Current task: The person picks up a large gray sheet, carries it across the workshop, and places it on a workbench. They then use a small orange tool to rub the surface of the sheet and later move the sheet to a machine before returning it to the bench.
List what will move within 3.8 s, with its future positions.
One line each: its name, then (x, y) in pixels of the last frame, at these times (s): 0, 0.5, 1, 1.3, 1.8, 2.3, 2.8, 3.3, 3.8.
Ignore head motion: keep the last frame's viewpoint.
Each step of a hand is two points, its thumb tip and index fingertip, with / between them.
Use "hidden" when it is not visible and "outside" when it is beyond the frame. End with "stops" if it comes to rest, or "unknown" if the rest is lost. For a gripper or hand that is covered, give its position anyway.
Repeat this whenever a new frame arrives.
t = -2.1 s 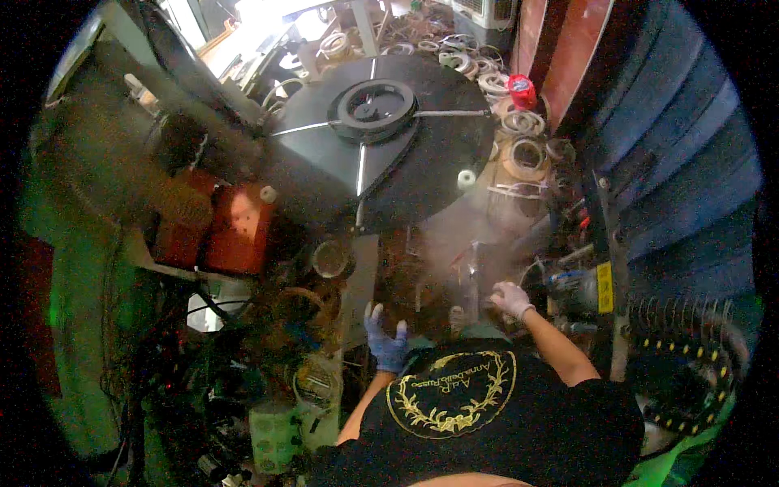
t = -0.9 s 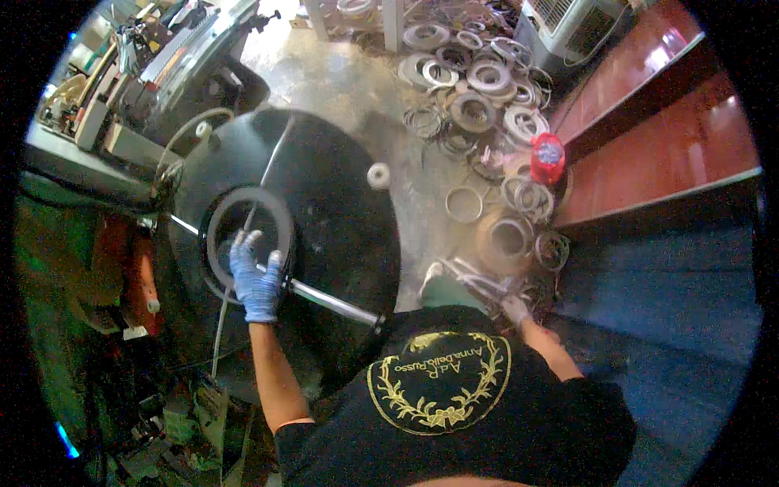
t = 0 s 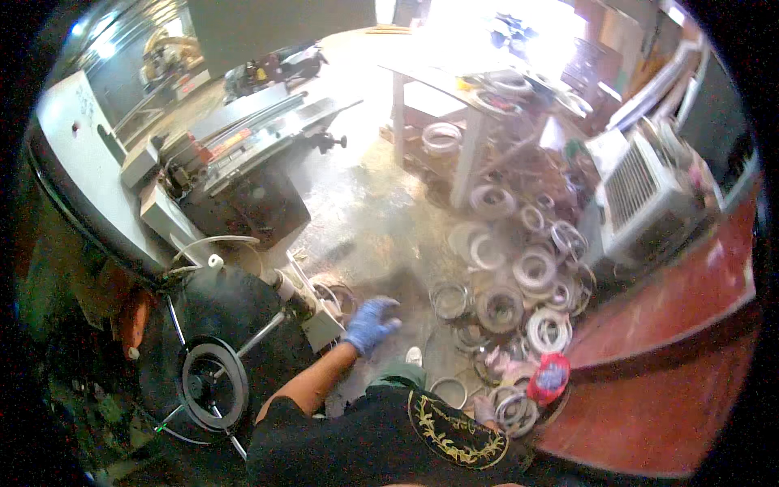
plain large gray panel: hidden hidden hidden (225, 134) (225, 134) (225, 134) (225, 134) (258, 134) (249, 130)
left hand: (398, 323)/(395, 305) (409, 271)/(404, 257) (408, 164)/(403, 160) (391, 129)/(386, 128) (363, 88)/(355, 87) (317, 104)/(315, 109) (286, 117)/(288, 122) (281, 121)/(285, 125) (305, 115)/(305, 121)
right hand: (477, 399)/(478, 399) (491, 321)/(493, 325) (461, 190)/(462, 193) (419, 140)/(418, 142) (388, 92)/(386, 96) (345, 75)/(343, 78) (310, 83)/(309, 88) (281, 95)/(278, 96) (290, 101)/(295, 105)

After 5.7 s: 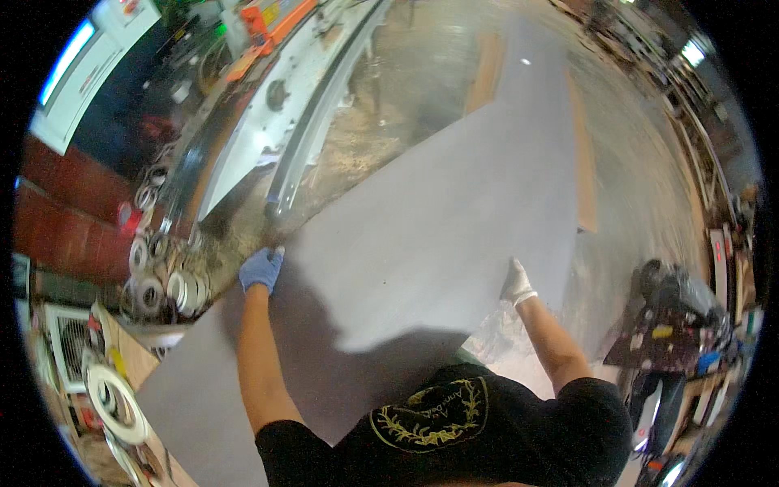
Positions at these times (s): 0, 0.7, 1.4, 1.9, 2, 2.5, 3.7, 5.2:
plain large gray panel: (371, 286) (269, 302) (221, 302) (253, 209) (257, 191) (286, 162) (297, 142) (224, 330)
left hand: (280, 250)/(267, 250) (161, 341)/(161, 346) (285, 409)/(256, 384) (285, 399)/(246, 370) (276, 394)/(238, 363) (267, 389)/(228, 363) (267, 387)/(226, 365) (276, 423)/(253, 439)
right hand: (517, 260)/(495, 261) (385, 245)/(368, 249) (293, 262)/(288, 265) (321, 158)/(327, 168) (331, 130)/(328, 137) (326, 133)/(318, 148) (350, 89)/(347, 99) (308, 166)/(300, 174)

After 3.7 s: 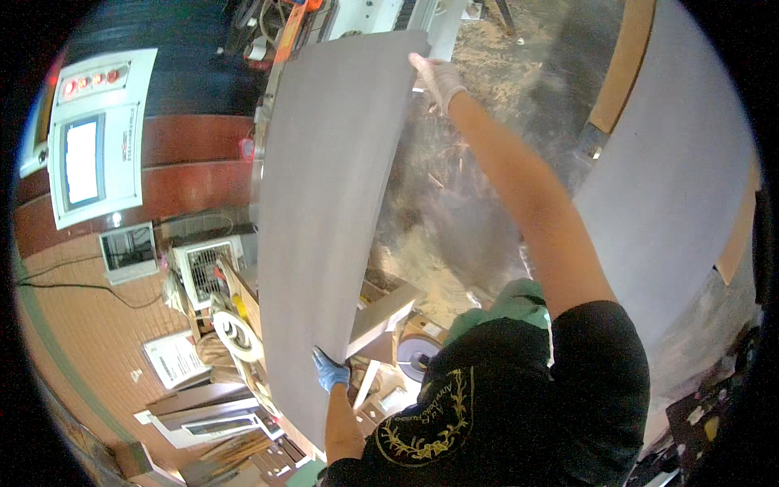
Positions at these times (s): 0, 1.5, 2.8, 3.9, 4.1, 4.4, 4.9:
plain large gray panel: (326, 201) (307, 333) (292, 312) (289, 233) (296, 229) (278, 235) (303, 249)
large gray panel with white sticker: (676, 183) (676, 183) (676, 183) (676, 183) (676, 183) (676, 183) (694, 155)
left hand: (344, 365)/(313, 348) (348, 386)/(328, 395) (339, 397)/(319, 388) (352, 370)/(326, 359) (350, 355)/(326, 341) (354, 331)/(333, 313) (449, 345)/(440, 325)
right hand: (413, 56)/(418, 64) (367, 191)/(366, 191) (381, 187)/(382, 187) (413, 84)/(408, 95) (420, 51)/(417, 63) (439, 175)/(451, 160) (653, 324)/(663, 327)

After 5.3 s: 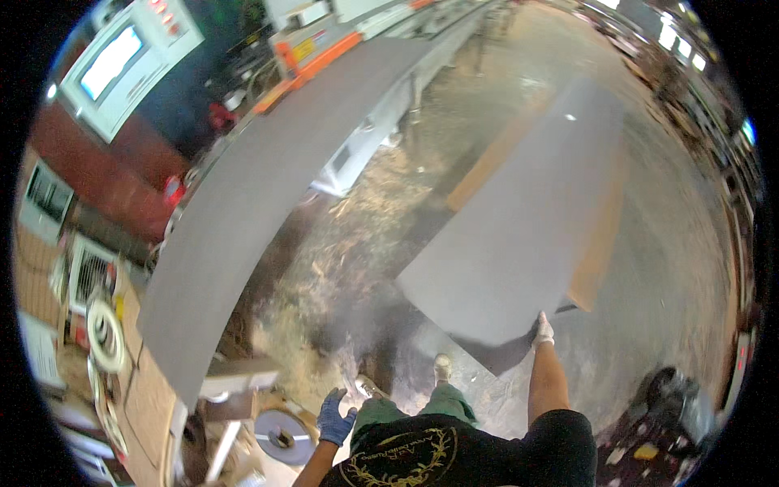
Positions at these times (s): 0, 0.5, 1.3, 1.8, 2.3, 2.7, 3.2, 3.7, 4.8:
large gray panel with white sticker: (526, 225) (484, 252) (415, 364) (443, 330) (393, 369) (347, 426) (257, 413) (182, 407) (183, 382)
left hand: (355, 409)/(345, 391) (376, 420)/(356, 404) (292, 441)/(272, 439) (354, 334)/(345, 338) (269, 395)/(258, 396) (193, 481)/(191, 486) outside (134, 477)/(141, 479) (175, 456)/(164, 453)
right hand: (543, 312)/(539, 319) (490, 347)/(478, 348) (496, 386)/(471, 389) (537, 336)/(520, 333) (514, 365)/(495, 360) (490, 325)/(470, 325) (381, 355)/(371, 356) (295, 396)/(309, 400) (262, 397)/(264, 401)

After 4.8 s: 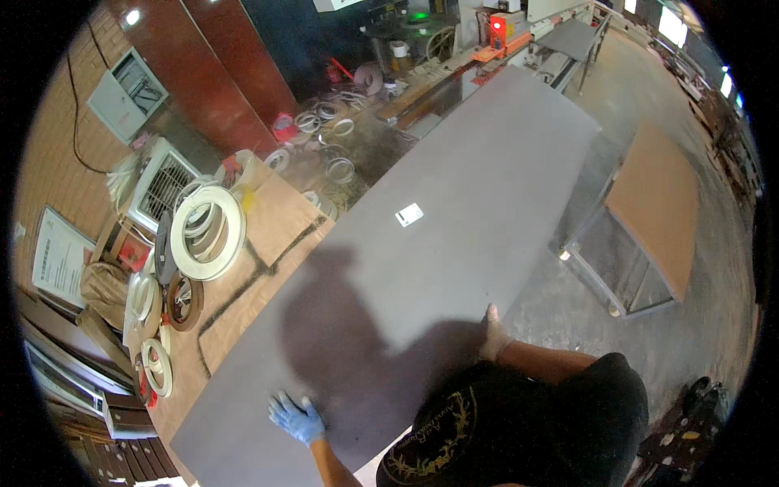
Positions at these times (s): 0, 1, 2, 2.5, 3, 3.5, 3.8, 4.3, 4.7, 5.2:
large gray panel with white sticker: (396, 280) (393, 243) (454, 161) (461, 148) (482, 131) (483, 124) (456, 164) (465, 161) (464, 167) (565, 110)
left hand: (302, 399)/(278, 395) (291, 438)/(299, 421) (384, 333)/(393, 318) (387, 333)/(394, 321) (410, 262)/(421, 258) (435, 249)/(447, 245) (473, 236)/(483, 237) (461, 285)/(447, 265) (432, 301)/(420, 270) (498, 267)/(483, 241)
right hand: (490, 306)/(467, 319) (443, 270)/(428, 279) (524, 144)/(537, 156) (525, 141)/(536, 154) (524, 146)/(536, 157) (538, 122)/(548, 134) (541, 124)/(545, 138) (481, 204)/(480, 220) (507, 169)/(508, 186) (564, 265)/(559, 274)

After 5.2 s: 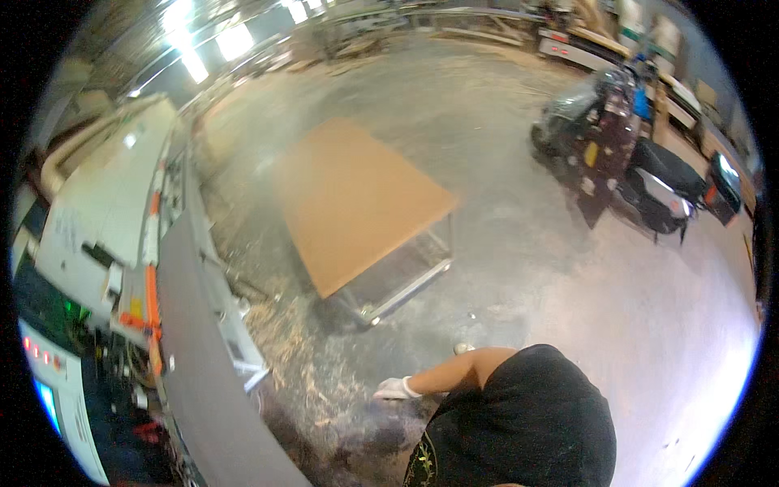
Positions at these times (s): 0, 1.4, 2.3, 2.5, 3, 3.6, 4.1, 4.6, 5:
large gray panel with white sticker: (204, 365) (202, 391) (175, 325) (182, 312) (158, 310) stops
wheeled cart with brown top: (359, 201) (359, 201) (350, 201) (356, 206) (352, 199) (337, 175) (314, 151) (300, 136) (290, 125)
left hand: outside (314, 479)/(283, 483) (252, 390)/(229, 391) (244, 376)/(223, 378) (347, 286)/(325, 279) (331, 245)/(307, 233) (303, 196)/(286, 192) (280, 168)/(268, 164) (269, 155)/(259, 153)
right hand: (374, 397)/(383, 399) (469, 291)/(471, 291) (399, 250)/(398, 238) (416, 252)/(405, 229) (408, 229)/(399, 214) (375, 197)/(367, 178) (345, 154)/(340, 143) (321, 128)/(319, 120) (304, 116)/(303, 111)

